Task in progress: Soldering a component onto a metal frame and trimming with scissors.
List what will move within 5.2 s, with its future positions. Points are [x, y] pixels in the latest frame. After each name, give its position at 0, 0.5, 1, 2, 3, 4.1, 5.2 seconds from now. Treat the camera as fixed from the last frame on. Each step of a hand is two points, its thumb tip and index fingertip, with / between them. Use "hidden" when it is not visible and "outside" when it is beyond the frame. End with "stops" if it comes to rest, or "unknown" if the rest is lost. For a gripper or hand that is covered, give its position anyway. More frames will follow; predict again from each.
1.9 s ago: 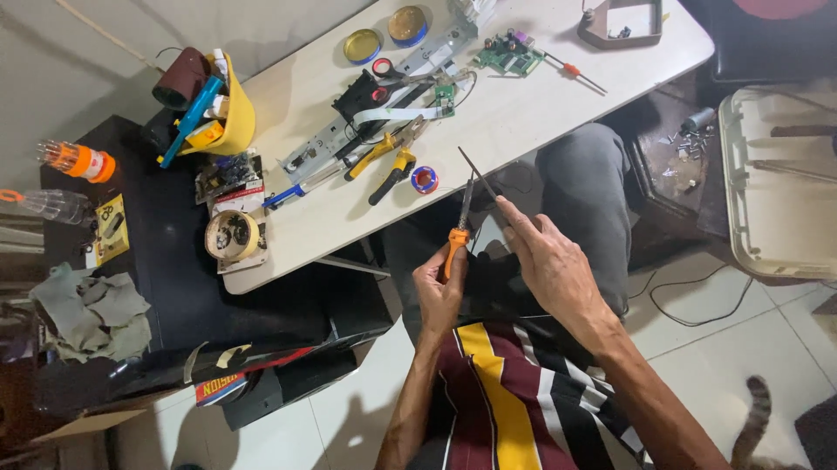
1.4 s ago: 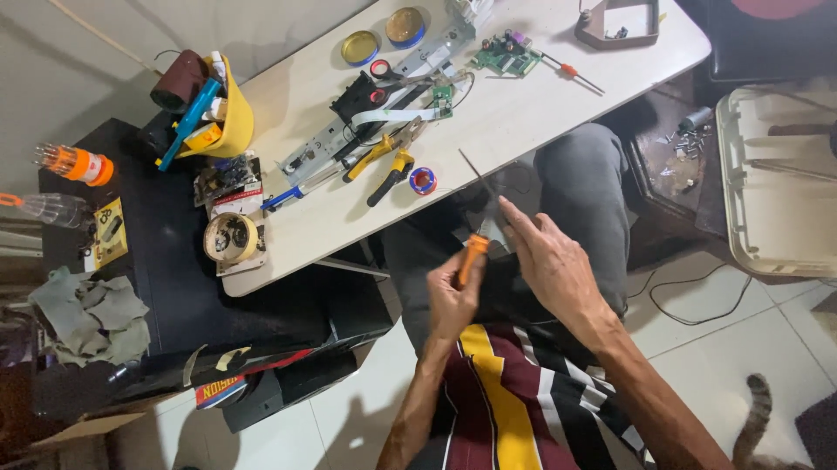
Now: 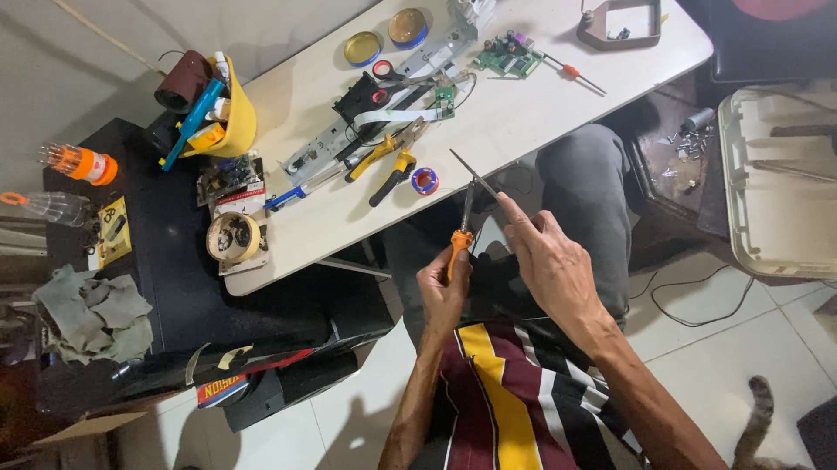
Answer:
orange-handled soldering iron: [462, 239] [463, 240] [465, 240] [463, 238] [466, 220] [468, 228] [478, 238]
thin metal file: [488, 188] [491, 191] [496, 194] [505, 181] [508, 177] [493, 180] [501, 178]
left hand: [466, 252]/[475, 254] [467, 247]/[475, 245] [468, 252]/[471, 241] [468, 254]/[470, 242] [472, 230]/[472, 223] [475, 244]/[476, 238] [482, 251]/[493, 254]
right hand: [513, 234]/[498, 199] [512, 232]/[501, 195] [517, 228]/[506, 198] [525, 224]/[514, 193] [523, 219]/[515, 188] [512, 224]/[502, 192] [519, 224]/[507, 190]

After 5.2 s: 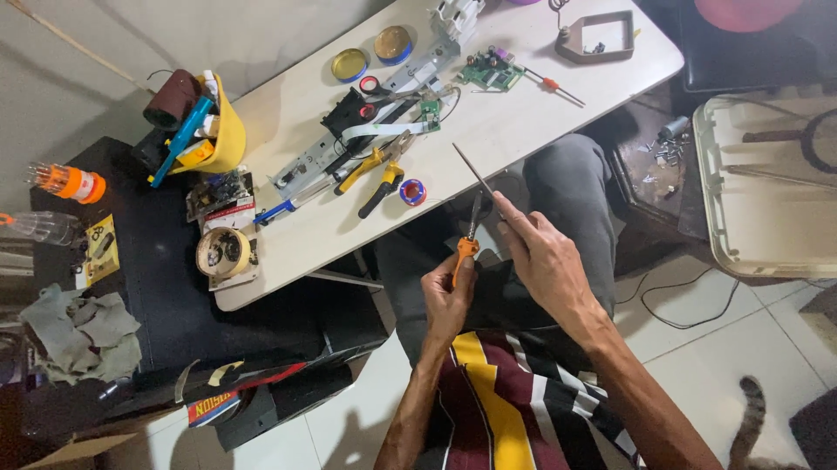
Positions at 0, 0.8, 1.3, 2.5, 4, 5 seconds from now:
thin metal file: [487, 188] [479, 199] [485, 197] [480, 193] [480, 204] [483, 208]
left hand: [471, 259]/[482, 262] [456, 251]/[471, 269] [460, 253]/[473, 272] [450, 260]/[470, 252] stops

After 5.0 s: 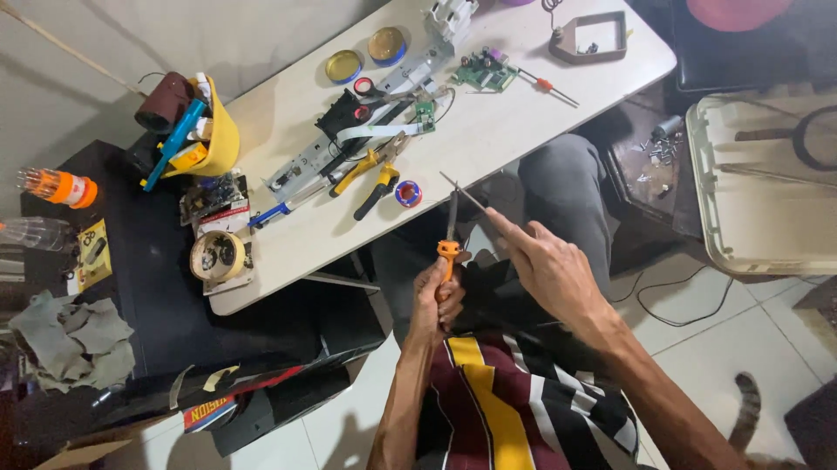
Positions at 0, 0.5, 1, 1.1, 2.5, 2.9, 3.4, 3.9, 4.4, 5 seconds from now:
thin metal file: [479, 205] [488, 178] [475, 197] [473, 198] [474, 205] [482, 200] [483, 207] [494, 184] [485, 193] [488, 190]
right hand: [504, 242]/[486, 210] [510, 221]/[494, 187] [503, 235]/[487, 207] [501, 237]/[484, 208] [500, 244]/[481, 214] [505, 239]/[489, 211] [507, 240]/[490, 210] [515, 221]/[503, 188] [508, 232]/[493, 202] [510, 228]/[497, 198]

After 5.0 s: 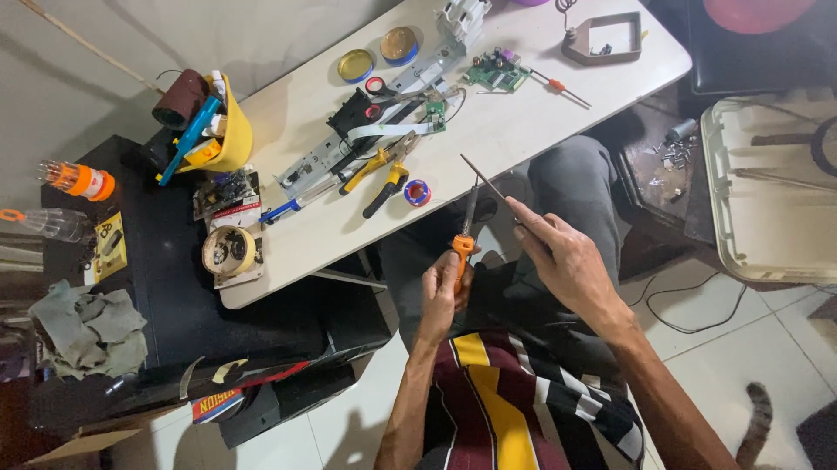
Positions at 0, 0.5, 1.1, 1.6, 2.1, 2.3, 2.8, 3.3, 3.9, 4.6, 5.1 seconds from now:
thin metal file: [498, 193] [506, 187] [498, 195] [494, 197] [481, 195] [485, 200] [484, 206] [484, 205] [488, 205] [484, 200] [490, 198]
left hand: [455, 252]/[481, 260] [470, 255]/[477, 262] [461, 248]/[476, 256] [461, 251]/[479, 249] [458, 252]/[473, 254] [460, 253]/[476, 257] [457, 256]/[470, 258] [457, 256]/[473, 260] [459, 256]/[473, 262] [456, 255]/[473, 276] [460, 250]/[478, 270]
right hand: [520, 232]/[506, 201] [526, 229]/[515, 195] [518, 234]/[507, 201] [516, 237]/[504, 204] [503, 237]/[489, 205] [507, 238]/[492, 206] [505, 244]/[490, 210] [506, 247]/[490, 213] [506, 246]/[492, 213] [502, 245]/[488, 211] [509, 242]/[496, 208]

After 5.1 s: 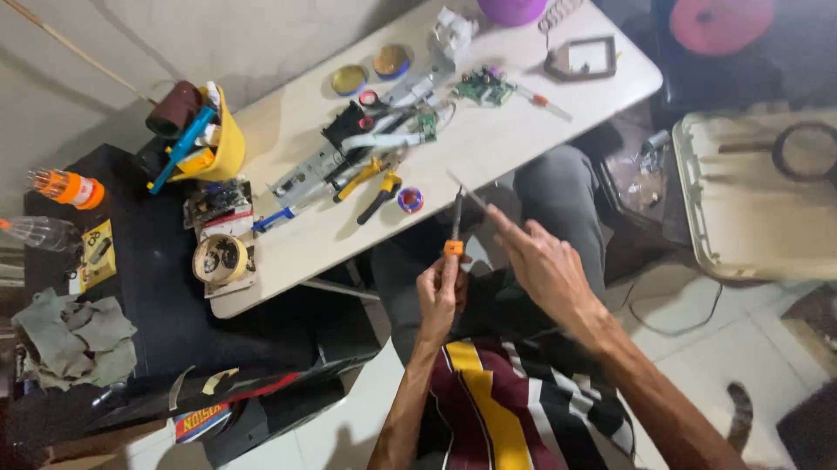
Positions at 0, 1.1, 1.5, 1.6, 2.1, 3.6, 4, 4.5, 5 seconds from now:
thin metal file: [481, 202] [478, 198] [490, 198] [489, 200] [479, 205] [477, 213] [479, 200] [477, 196] [496, 188]
right hand: [501, 244]/[488, 212] [502, 235]/[486, 205] [512, 234]/[499, 203] [512, 236]/[497, 206] [503, 245]/[486, 216] [502, 248]/[482, 220] [505, 243]/[487, 213] [498, 236]/[484, 209] [513, 222]/[503, 191]

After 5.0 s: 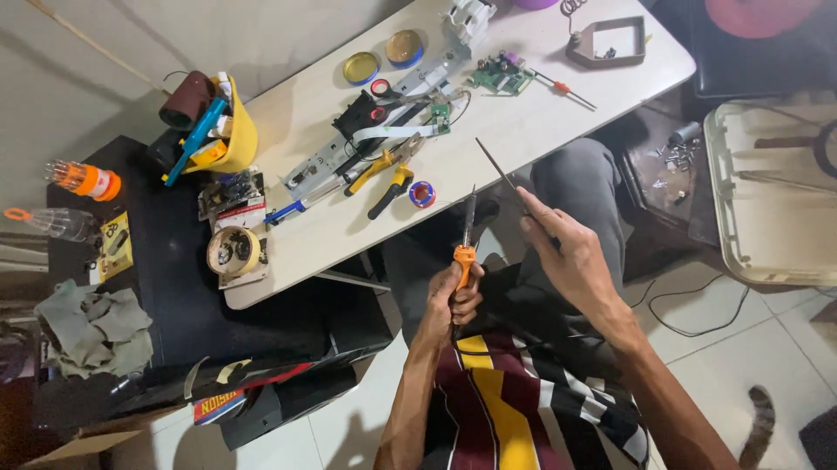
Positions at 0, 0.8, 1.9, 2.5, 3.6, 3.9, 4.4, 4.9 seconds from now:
thin metal file: [510, 185] [493, 200] [485, 196] [519, 184] [504, 192] [498, 200] [486, 200] [487, 199]
left hand: [458, 265]/[482, 272] [464, 261]/[482, 263] [464, 265]/[481, 276] [459, 255]/[481, 255] [471, 255]/[482, 271] [471, 258]/[483, 259] [466, 253]/[466, 245] [469, 264]/[472, 260]
right hand: [526, 221]/[517, 188] [513, 236]/[502, 206] [506, 231]/[492, 200] [536, 220]/[531, 185] [526, 232]/[514, 198] [521, 239]/[507, 207] [506, 242]/[494, 208] [506, 241]/[493, 210]

